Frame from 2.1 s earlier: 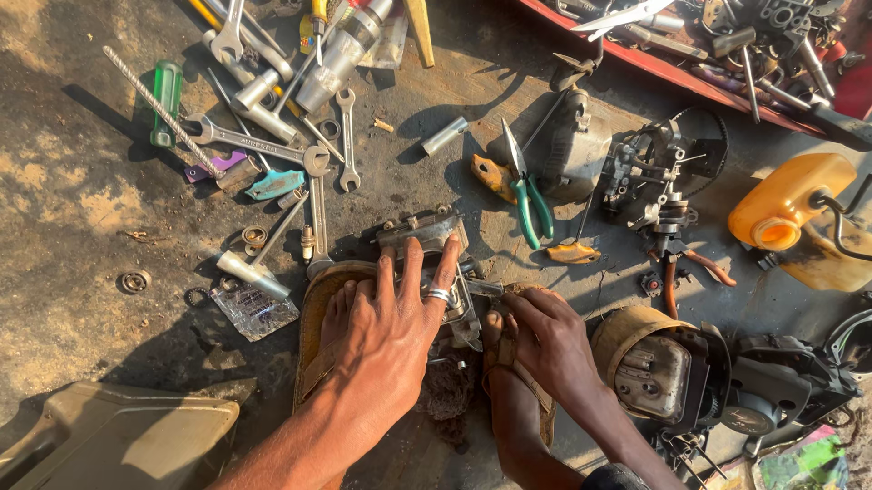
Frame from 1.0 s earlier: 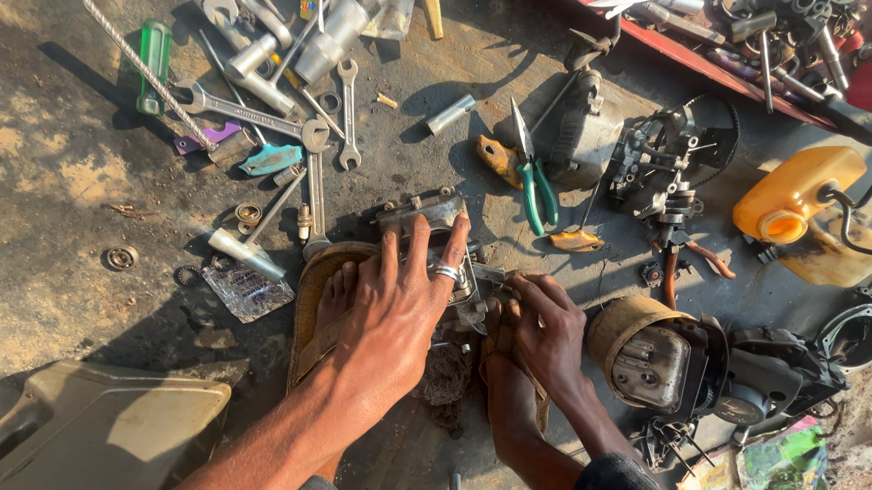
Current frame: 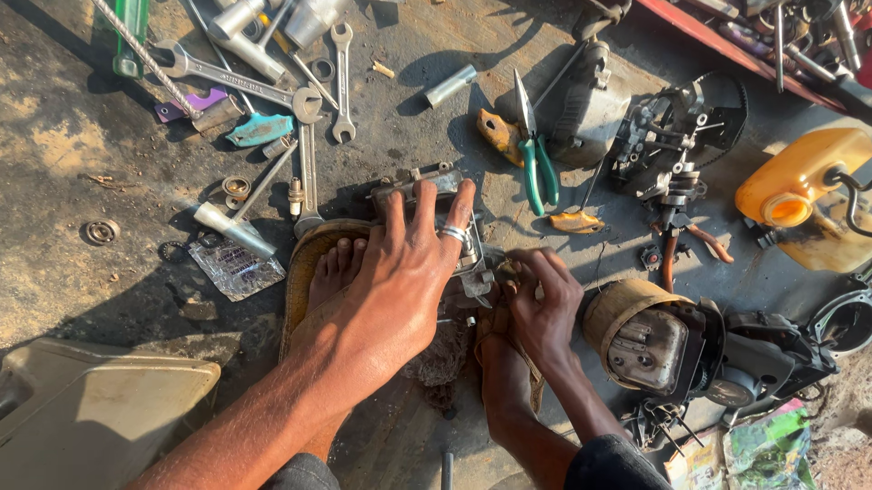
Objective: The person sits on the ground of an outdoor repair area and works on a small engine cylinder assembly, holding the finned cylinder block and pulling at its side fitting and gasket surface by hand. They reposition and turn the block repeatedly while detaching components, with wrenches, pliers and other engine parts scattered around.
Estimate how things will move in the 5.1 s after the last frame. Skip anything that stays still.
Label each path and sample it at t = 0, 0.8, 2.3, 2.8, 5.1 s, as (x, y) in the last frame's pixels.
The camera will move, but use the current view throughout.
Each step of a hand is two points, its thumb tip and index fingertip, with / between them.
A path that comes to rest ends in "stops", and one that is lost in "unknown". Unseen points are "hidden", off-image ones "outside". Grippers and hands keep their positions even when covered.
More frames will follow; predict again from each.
grey metal engine cylinder block: (439, 229) (441, 228) (440, 233) (440, 232) (422, 177)
left hand: (421, 278)/(462, 187) (430, 271)/(462, 179) (426, 280)/(466, 183) (424, 272)/(457, 188) (428, 196)/(469, 128)

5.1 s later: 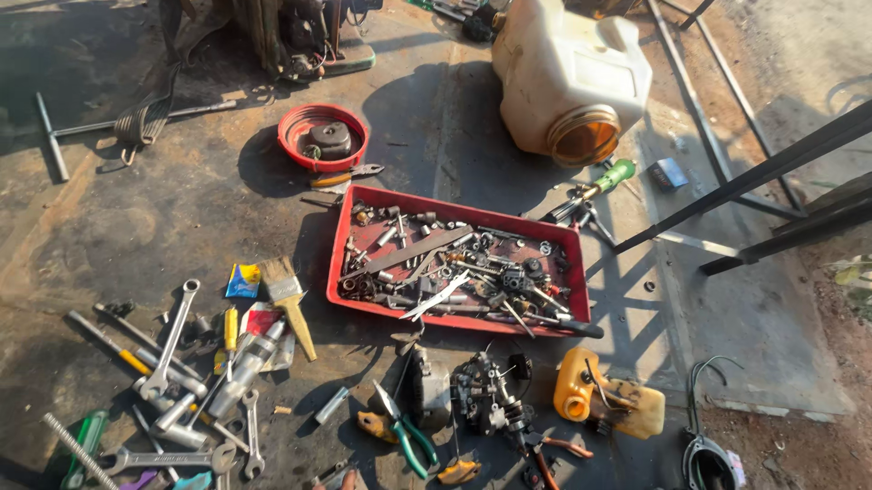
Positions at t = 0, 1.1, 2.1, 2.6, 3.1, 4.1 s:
grey metal engine cylinder block: (331, 480) outside outside stops
left hand: outside/(362, 423) outside/(350, 483) stops

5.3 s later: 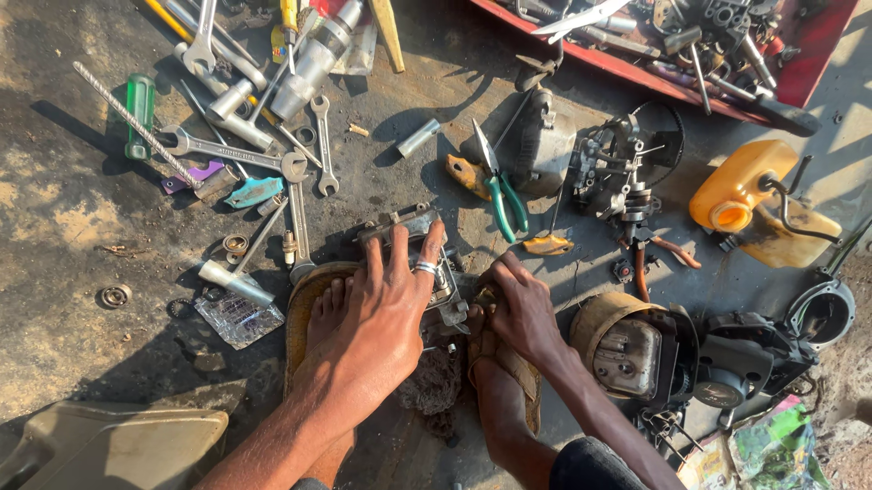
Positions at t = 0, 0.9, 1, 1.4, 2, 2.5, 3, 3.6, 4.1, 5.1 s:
grey metal engine cylinder block: (417, 268) (418, 268) (417, 267) (417, 269) (416, 273) (434, 276) (434, 265) (430, 293) (423, 304) (424, 305)
small thin metal scraper blade: (470, 279) (470, 281) (467, 280) (463, 281) (469, 285) (469, 289) hidden hidden (488, 308) (476, 316)
left hand: (407, 309)/(436, 226) (407, 310)/(432, 227) (412, 306)/(436, 225) (407, 310)/(436, 224) (387, 327)/(431, 232) (368, 318)/(462, 252) (351, 305)/(463, 257) (405, 373)/(439, 296) (395, 384)/(426, 293) (395, 386)/(424, 304)
right hand: (501, 299)/(492, 280) (494, 293)/(491, 276) (488, 300)/(489, 278) (490, 301)/(486, 283) (501, 285)/(492, 271) (509, 299)/(506, 282) (519, 306)/(514, 281) (533, 330)/(520, 295) (503, 327)/(500, 310) (480, 329)/(477, 313)

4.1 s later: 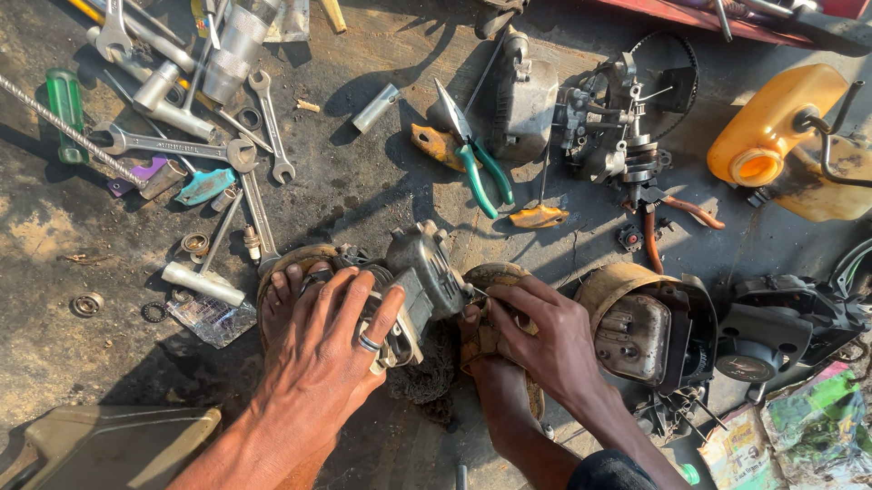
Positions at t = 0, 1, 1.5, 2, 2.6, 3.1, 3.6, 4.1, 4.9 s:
small thin metal scraper blade: (478, 290) (465, 299) (457, 280) (461, 282) (459, 282) (452, 271) (451, 279) (456, 288) (477, 290)
left hand: (379, 377)/(401, 282) (378, 379)/(399, 294) (381, 377)/(404, 294) (379, 372)/(403, 296) (379, 377)/(404, 294) (380, 378)/(405, 296) (376, 373)/(400, 297) (375, 379)/(394, 300) (361, 384)/(378, 318)
right hand: (495, 310)/(492, 292) (470, 313)/(467, 296) (472, 308)/(470, 297) (477, 300)/(477, 296) (481, 302)/(475, 296) (473, 288)/(468, 275) (468, 297)/(460, 284) (469, 306)/(463, 294) (489, 302)/(487, 288)

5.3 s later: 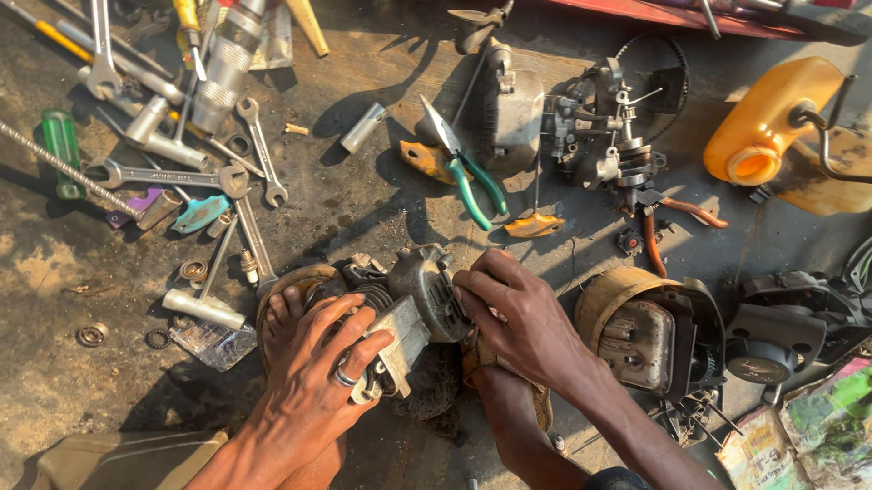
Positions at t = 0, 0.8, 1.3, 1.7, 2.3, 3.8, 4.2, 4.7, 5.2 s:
grey metal engine cylinder block: (402, 317) (413, 312) (415, 312) stops
small thin metal scraper blade: (450, 279) (457, 272) (459, 270) (458, 275) (464, 291) (469, 286) (468, 280) stops
left hand: (375, 403)/(387, 334) (381, 400)/(400, 330) (382, 398)/(402, 330) (380, 396)/(403, 331) (382, 395)/(406, 329) (380, 391)/(413, 331) (384, 394)/(413, 330) (385, 393)/(415, 332) (393, 384)/(420, 329)
right hand: (462, 297)/(459, 278) (469, 288)/(463, 270) (472, 290)/(466, 270) (471, 289)/(464, 272) (473, 294)/(467, 276) (478, 292)/(470, 273) (480, 293)/(472, 275) (477, 293)/(467, 277) (475, 287)/(469, 267)

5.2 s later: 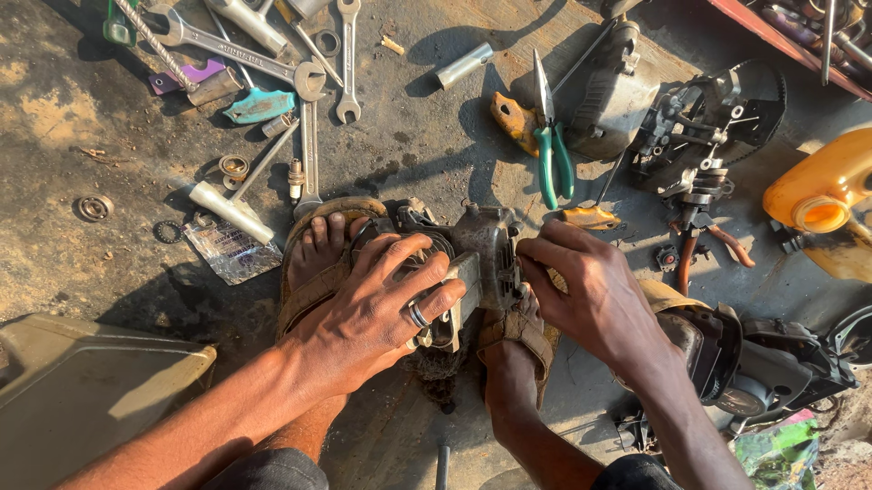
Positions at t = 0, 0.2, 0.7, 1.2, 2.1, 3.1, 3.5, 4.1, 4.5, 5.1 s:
small thin metal scraper blade: (516, 249) (516, 239) (518, 254) (518, 255) (514, 244) (515, 247) (518, 241) (522, 225) stops
right hand: (524, 262)/(522, 241) (529, 259)/(526, 239) (528, 261)/(522, 242) (529, 261)/(526, 242) (521, 256)/(520, 240) (525, 257)/(521, 242) (524, 257)/(524, 241) (534, 230)/(531, 218) (528, 232)/(526, 217) (545, 228)/(541, 222)

